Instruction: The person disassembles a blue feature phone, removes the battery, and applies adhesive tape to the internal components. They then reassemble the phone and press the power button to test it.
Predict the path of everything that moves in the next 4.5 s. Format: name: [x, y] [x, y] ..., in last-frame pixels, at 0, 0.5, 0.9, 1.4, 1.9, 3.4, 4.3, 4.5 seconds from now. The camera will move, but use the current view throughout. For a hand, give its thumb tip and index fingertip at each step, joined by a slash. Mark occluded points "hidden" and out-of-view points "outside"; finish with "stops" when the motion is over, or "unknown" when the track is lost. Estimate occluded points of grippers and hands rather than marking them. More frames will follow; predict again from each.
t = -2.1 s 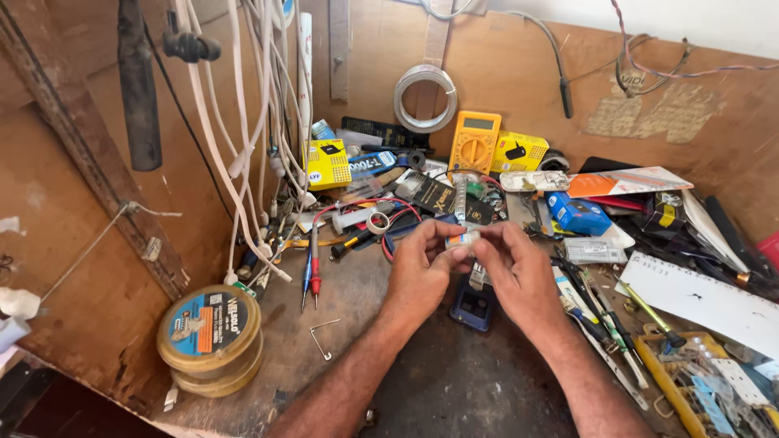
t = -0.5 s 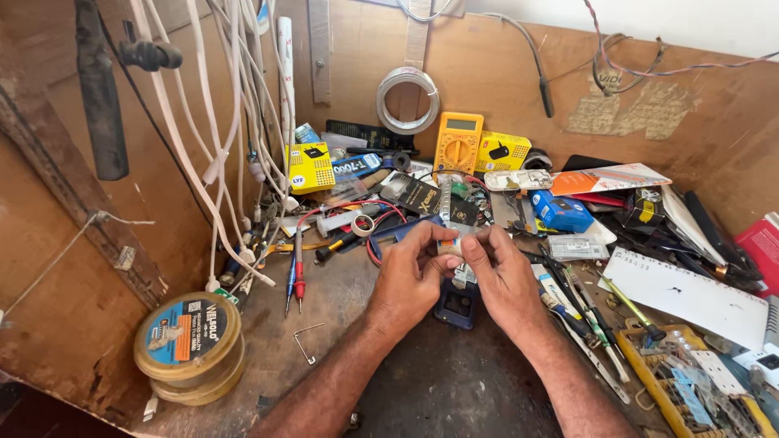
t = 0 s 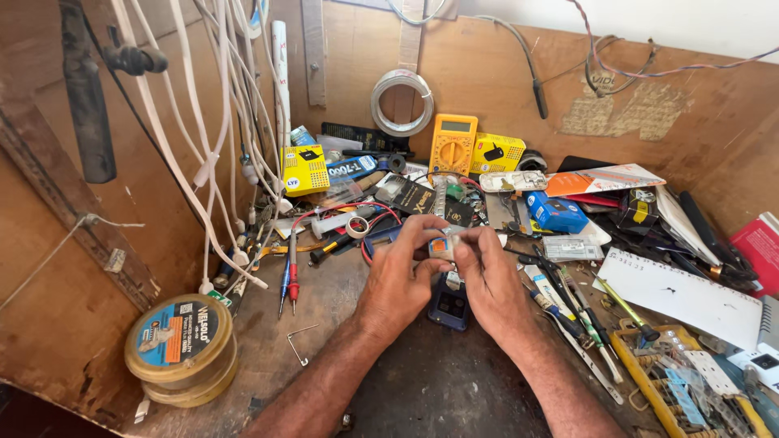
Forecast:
small spool with blue-orange label: [441, 248] [442, 247] [415, 217] [327, 247] stops
blue phone back cover: [383, 240] [383, 240] [383, 240] [383, 240] [417, 235] [519, 216] [511, 230] [513, 240]
small clear plastic bag: [456, 234] [461, 232] [462, 237] [455, 241] [464, 239] [429, 224] stops
left hand: [441, 258]/[440, 223] [446, 260]/[443, 213] [420, 236]/[411, 177] [337, 264]/[323, 234] [408, 259]/[402, 233] [446, 295]/[470, 240] [440, 291]/[460, 235] [443, 295]/[462, 237]
right hand: [456, 244]/[460, 241] [457, 239]/[460, 236] [481, 234]/[490, 224] [471, 235]/[479, 234] [487, 228]/[497, 228] [505, 222]/[522, 212] [496, 245]/[531, 228] [495, 255]/[533, 238]

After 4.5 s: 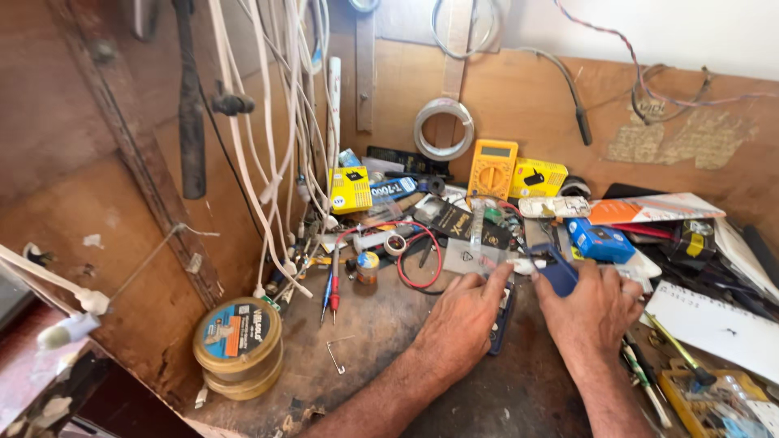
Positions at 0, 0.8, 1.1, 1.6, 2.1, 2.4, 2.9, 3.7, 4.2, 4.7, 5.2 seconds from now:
small white tape roll: [394, 245] [464, 241] [494, 240] [503, 258] [498, 259] [503, 262] [498, 257] [494, 264] [502, 266] hidden hidden
left hand: [481, 319]/[502, 263] [406, 246]/[411, 233] [485, 248]/[492, 221] [500, 272]/[503, 236] [492, 272]/[496, 232] [509, 272]/[502, 260] [499, 265]/[494, 261] [498, 272]/[494, 268] [503, 278]/[498, 272] [491, 265]/[488, 237] [495, 266]/[481, 236]
right hand: [536, 283]/[576, 268] [542, 269]/[566, 257] [532, 258]/[541, 246] [521, 261]/[520, 251] [515, 269]/[522, 266] [522, 265]/[530, 265] [532, 258]/[536, 250] [512, 273]/[515, 264] [536, 262]/[541, 258] [531, 260]/[521, 258] [514, 265]/[508, 262]

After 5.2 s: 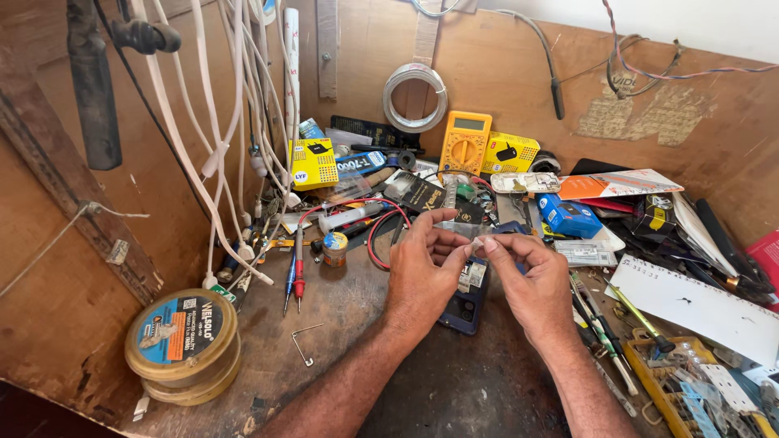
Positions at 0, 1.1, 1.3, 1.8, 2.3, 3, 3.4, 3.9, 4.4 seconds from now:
left hand: [469, 246]/[454, 214] [462, 251]/[447, 219] [465, 252]/[448, 219] [468, 255]/[458, 218] [454, 262]/[471, 253] [453, 310]/[484, 268] [452, 312]/[477, 275] [453, 313]/[475, 279] [458, 310]/[474, 273]
right hand: [488, 245]/[482, 242] [481, 249]/[486, 244] [478, 254]/[485, 244] [484, 251]/[493, 250] [502, 243]/[508, 245] [507, 241]/[513, 244] [505, 242]/[511, 247] [493, 256]/[502, 255] [484, 266]/[493, 261]

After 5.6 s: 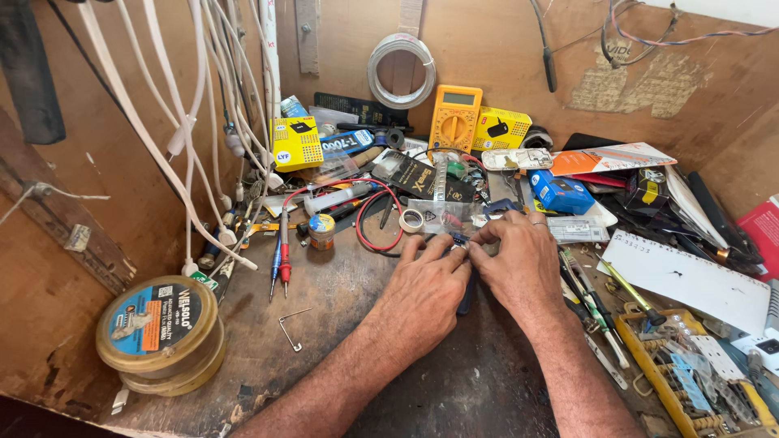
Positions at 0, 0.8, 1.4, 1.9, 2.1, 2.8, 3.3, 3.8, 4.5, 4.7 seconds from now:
left hand: [446, 294]/[464, 261] [449, 295]/[459, 270] [448, 292]/[457, 273] [447, 291]/[457, 272] [448, 292]/[457, 272] [444, 295]/[458, 270] [432, 281]/[456, 238] [440, 288]/[456, 245] [445, 290]/[453, 270] [445, 289]/[451, 271]
right hand: [471, 249]/[481, 243] [498, 232]/[501, 216] [484, 260]/[477, 249] [495, 251]/[485, 240] [494, 253]/[489, 243] [481, 265]/[476, 255] [484, 261]/[478, 252] [483, 262]/[478, 252] [481, 259]/[477, 253] [490, 253]/[484, 244]

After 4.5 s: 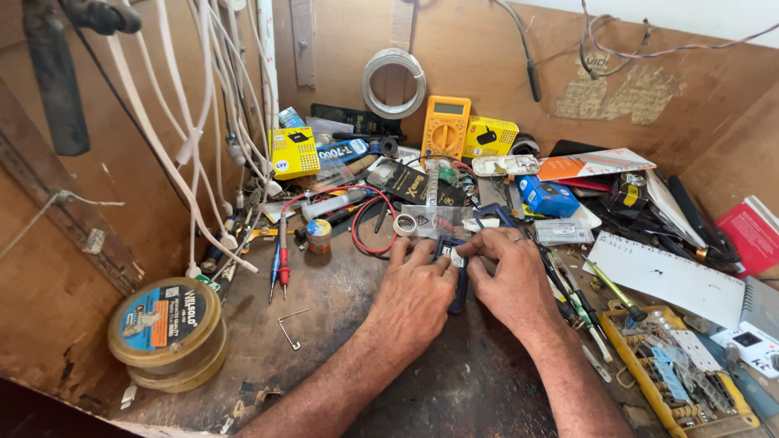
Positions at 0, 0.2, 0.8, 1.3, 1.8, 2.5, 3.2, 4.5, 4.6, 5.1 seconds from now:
blue feature phone: [455, 274] [456, 273] [455, 274] [456, 273] [453, 273] [454, 272] [453, 268] [456, 223] [459, 223] [453, 232]
left hand: [439, 289]/[447, 270] [439, 288]/[445, 271] [440, 286]/[446, 270] [441, 288]/[448, 268] [438, 290]/[446, 271] [433, 292]/[449, 266] [457, 302]/[437, 234] [447, 198]/[453, 197] [448, 201]/[453, 198] [446, 206]/[449, 204]
right hand: [473, 259]/[469, 253] [481, 253]/[476, 245] [473, 266]/[471, 259] [472, 265]/[468, 257] [474, 256]/[466, 249] [479, 255]/[465, 246] [511, 243]/[499, 234] [485, 230]/[477, 235] [479, 230]/[474, 238] [466, 236]/[470, 246]

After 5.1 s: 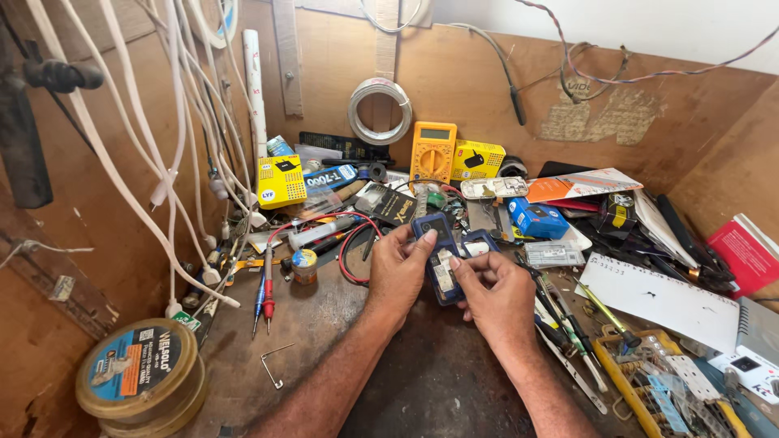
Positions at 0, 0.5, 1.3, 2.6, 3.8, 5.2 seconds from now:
blue feature phone: [441, 258] [437, 249] [436, 255] [432, 259] [414, 253] [430, 257]
blue phone back cover: [481, 246] [481, 246] [481, 246] [481, 246] [481, 246] [496, 235]
left hand: [432, 232]/[436, 229] [441, 252]/[430, 226] [445, 260]/[433, 234] [441, 266]/[432, 241] [409, 235]/[412, 231] [413, 235]/[421, 234]
right hand: [454, 262]/[459, 272] [461, 260]/[454, 259] [461, 265]/[454, 264] [455, 269]/[451, 269] [434, 277]/[428, 257] [498, 251]/[504, 249]

